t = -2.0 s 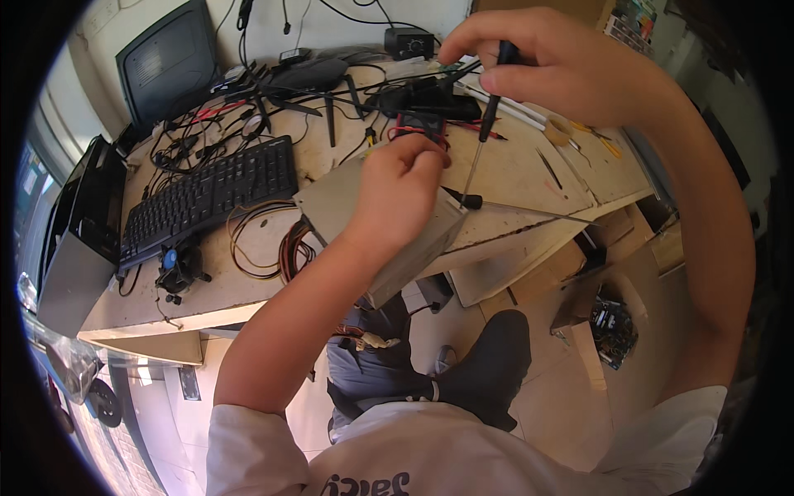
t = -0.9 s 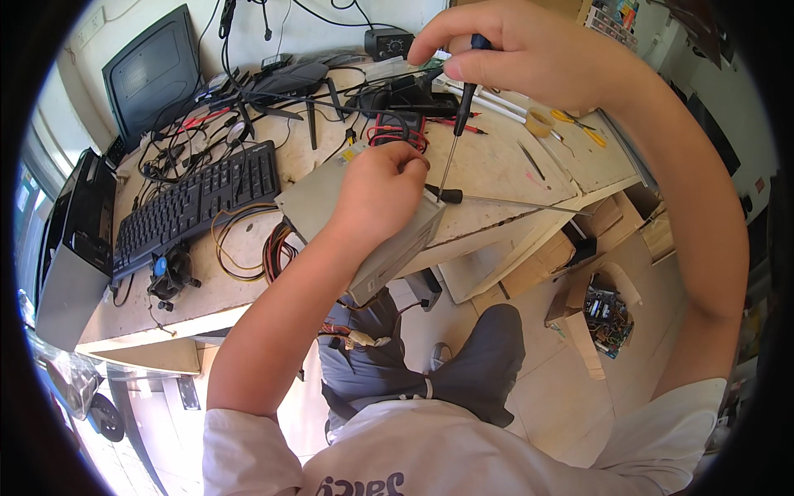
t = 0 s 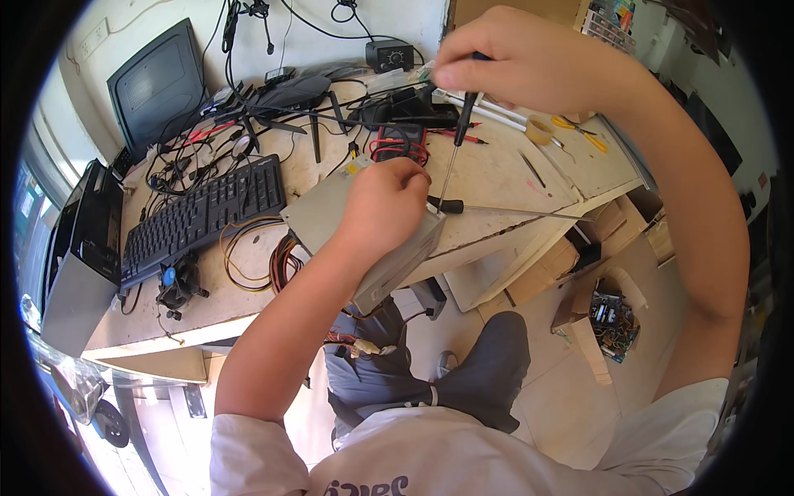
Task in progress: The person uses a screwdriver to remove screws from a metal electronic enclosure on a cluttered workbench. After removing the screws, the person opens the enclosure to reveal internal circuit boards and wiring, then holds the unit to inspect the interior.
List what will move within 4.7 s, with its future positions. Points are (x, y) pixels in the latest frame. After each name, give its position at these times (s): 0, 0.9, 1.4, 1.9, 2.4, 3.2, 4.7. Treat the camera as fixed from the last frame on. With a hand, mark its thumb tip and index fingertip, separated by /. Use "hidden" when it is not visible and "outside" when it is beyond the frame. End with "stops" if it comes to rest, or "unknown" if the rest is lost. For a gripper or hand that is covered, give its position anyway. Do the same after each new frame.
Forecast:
small black-handled screwdriver: (464, 122) (461, 123) (466, 122) (498, 119) (497, 169) (494, 186) (494, 186)
metal tweezers: (533, 171) (533, 171) (533, 171) (533, 171) (533, 171) (533, 171) (427, 284)
left hand: (417, 178)/(423, 181) (420, 182)/(426, 184) (426, 203)/(429, 198) (430, 214)/(430, 208) (443, 186)/(434, 187) (443, 172)/(447, 172) (339, 165)/(326, 172)
right hand: (449, 83)/(431, 73) (447, 82)/(434, 70) (451, 70)/(437, 60) (518, 30)/(501, 31) (509, 174)/(505, 166) (529, 179)/(535, 175) (438, 295)/(443, 286)

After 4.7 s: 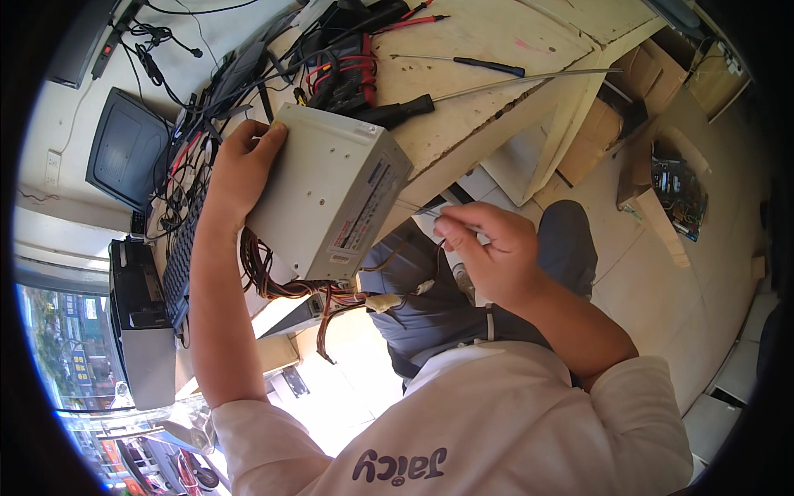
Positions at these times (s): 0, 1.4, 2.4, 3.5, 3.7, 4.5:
metal tweezers: (424, 212) (413, 216) (415, 212) (400, 210) (399, 213) (407, 205)
power supply base with circuit board and wires: (329, 205) (327, 206) (315, 208) (302, 228) stops
grey metal power supply cover: (325, 186) (324, 187) (334, 177) (330, 169) (325, 162) (342, 152)
left hand: (279, 125)/(278, 136) (287, 116)/(296, 128) (286, 99)/(278, 131) (324, 210)/(282, 95) (315, 207)/(270, 84) (317, 212)/(283, 70)
right hand: (438, 223)/(441, 210) (418, 229)/(413, 209) (417, 221)/(407, 221) (408, 223)/(401, 223) (407, 224)/(406, 220) (418, 216)/(419, 214)

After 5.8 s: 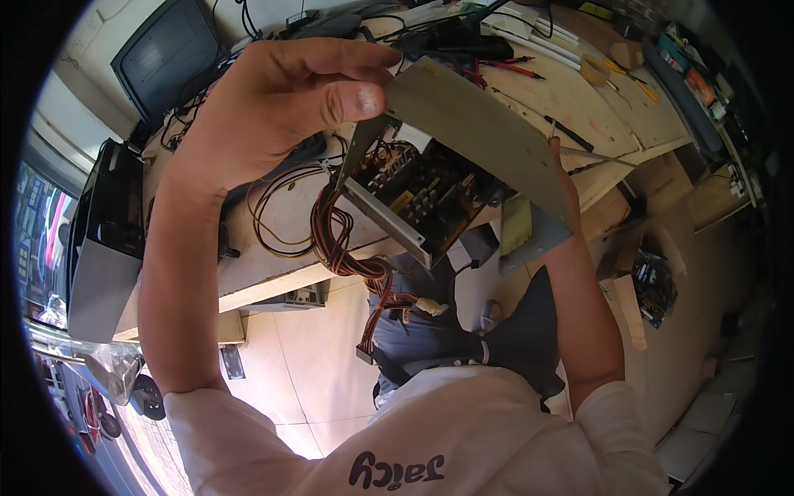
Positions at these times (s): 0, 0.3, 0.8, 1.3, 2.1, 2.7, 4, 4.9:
metal tweezers: (553, 130) (555, 131) (595, 155) (597, 176) (600, 226) (614, 240) (638, 288) (616, 271)
power supply base with circuit board and wires: (416, 192) (416, 192) (416, 192) (416, 192) (420, 173) (413, 190) (412, 227) (399, 244)
grey metal power supply cover: (478, 134) (509, 134) (559, 162) (551, 131) (547, 122) (553, 128) (564, 172) (534, 155)
left hand: (377, 90)/(387, 61) (406, 124)/(423, 74) (566, 47)/(569, 36) outside/(500, 4) (387, 213)/(310, 163) (346, 243)/(330, 219) (359, 295)/(343, 258) (346, 274)/(337, 247)
right hand: (550, 131)/(506, 134) (555, 139)/(517, 138) (575, 155)/(558, 152) (511, 236)/(563, 156) (560, 211)/(561, 155) (578, 233)/(570, 176) (594, 292)/(595, 246) (576, 251)/(572, 194)

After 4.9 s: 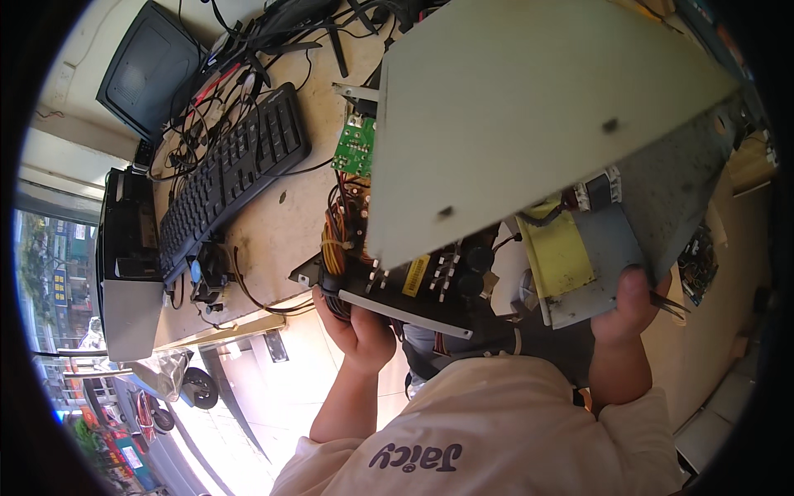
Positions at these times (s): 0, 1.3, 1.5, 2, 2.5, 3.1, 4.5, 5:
metal tweezers: (665, 303) (647, 319) (653, 319) (653, 318) (657, 323) (663, 327) (667, 299) (665, 286)
power supply base with circuit board and wires: (409, 254) (325, 218) (320, 205) (320, 166) (323, 211) (347, 221) (410, 226) (417, 214)
grey metal power supply cover: (571, 136) (545, 180) (542, 176) (544, 193) (551, 197) (561, 198) (594, 128) (600, 109)
left hand: (352, 293)/(340, 263) (357, 299)/(335, 271) (356, 303)/(337, 269) (342, 307)/(325, 273) (339, 301)/(324, 265) (348, 306)/(333, 272) (358, 288)/(349, 261) (353, 279)/(349, 264)
right hand: (621, 276)/(619, 188) (599, 282)/(614, 197) (599, 280)/(615, 193) (599, 279)/(613, 192) (598, 281)/(615, 195) (606, 292)/(620, 201) (614, 263)/(615, 187) (609, 243)/(612, 169)

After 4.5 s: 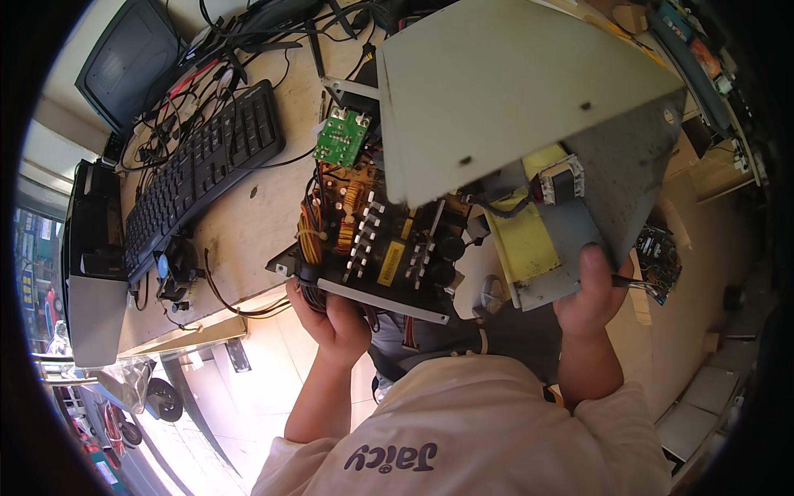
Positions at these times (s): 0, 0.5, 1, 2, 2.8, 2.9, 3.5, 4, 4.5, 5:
metal tweezers: (633, 283) (630, 269) (640, 250) (641, 249) (636, 262) (640, 264) hidden hidden hidden hidden
power supply base with circuit board and wires: (378, 223) (386, 211) (392, 203) (391, 204) (379, 209) (381, 206) (405, 213) (418, 218) (433, 218) (418, 218)
grey metal power supply cover: (558, 130) (564, 112) (565, 104) (563, 90) (556, 127) (555, 125) (638, 186) (677, 204) (683, 204) (682, 195)
left hand: (327, 284)/(319, 256) (323, 274)/(319, 259) (327, 273)/(321, 252) (324, 275)/(317, 257) (321, 277)/(315, 257) (327, 280)/(320, 254) (367, 320)/(340, 266) (410, 320)/(416, 309) (428, 330)/(429, 308) (423, 327)/(422, 310)
right hand: (579, 252)/(578, 185) (574, 232)/(575, 166) (583, 219)/(582, 166) (584, 217)/(578, 159) (584, 231)/(574, 182) (590, 231)/(582, 186) (614, 257)/(597, 221) (625, 259)/(615, 226) (625, 258)/(626, 219) (627, 256)/(627, 219)

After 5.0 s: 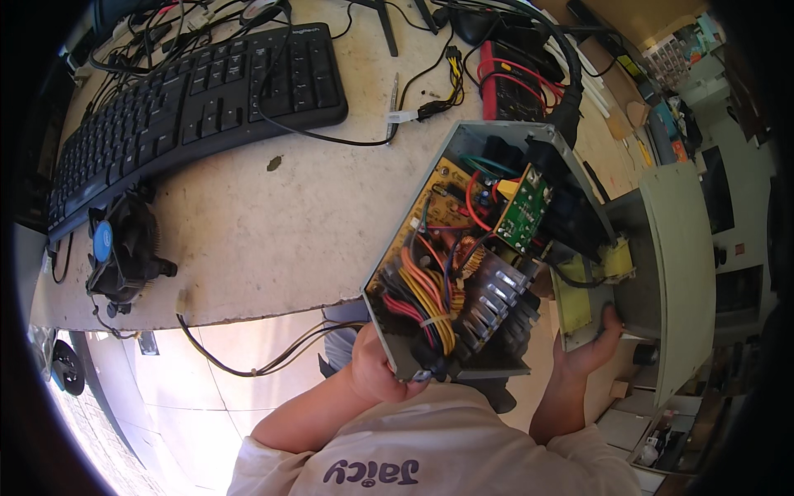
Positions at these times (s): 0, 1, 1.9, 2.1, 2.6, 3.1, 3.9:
metal tweezers: hidden hidden (622, 286) (611, 279) (586, 261) (564, 247) (504, 347)
power supply base with circuit board and wires: (471, 254) (467, 248) (442, 194) (427, 191) (458, 197) (470, 179) (469, 174)
grey metal power supply cover: (655, 275) (642, 250) (599, 178) (583, 182) (574, 210) (566, 165) (582, 180)
left hand: (430, 362)/(439, 345) (427, 345)/(433, 330) (370, 319)/(313, 265) (365, 325)/(311, 276) (459, 328)/(477, 318) (490, 302)/(513, 266) (516, 375)/(528, 344)
right hand: (602, 313)/(605, 284) (604, 312)/(607, 281) (606, 279)/(601, 218) (587, 278)/(587, 226) (536, 271)/(530, 268) (559, 237)/(572, 216) (505, 331)/(534, 304)

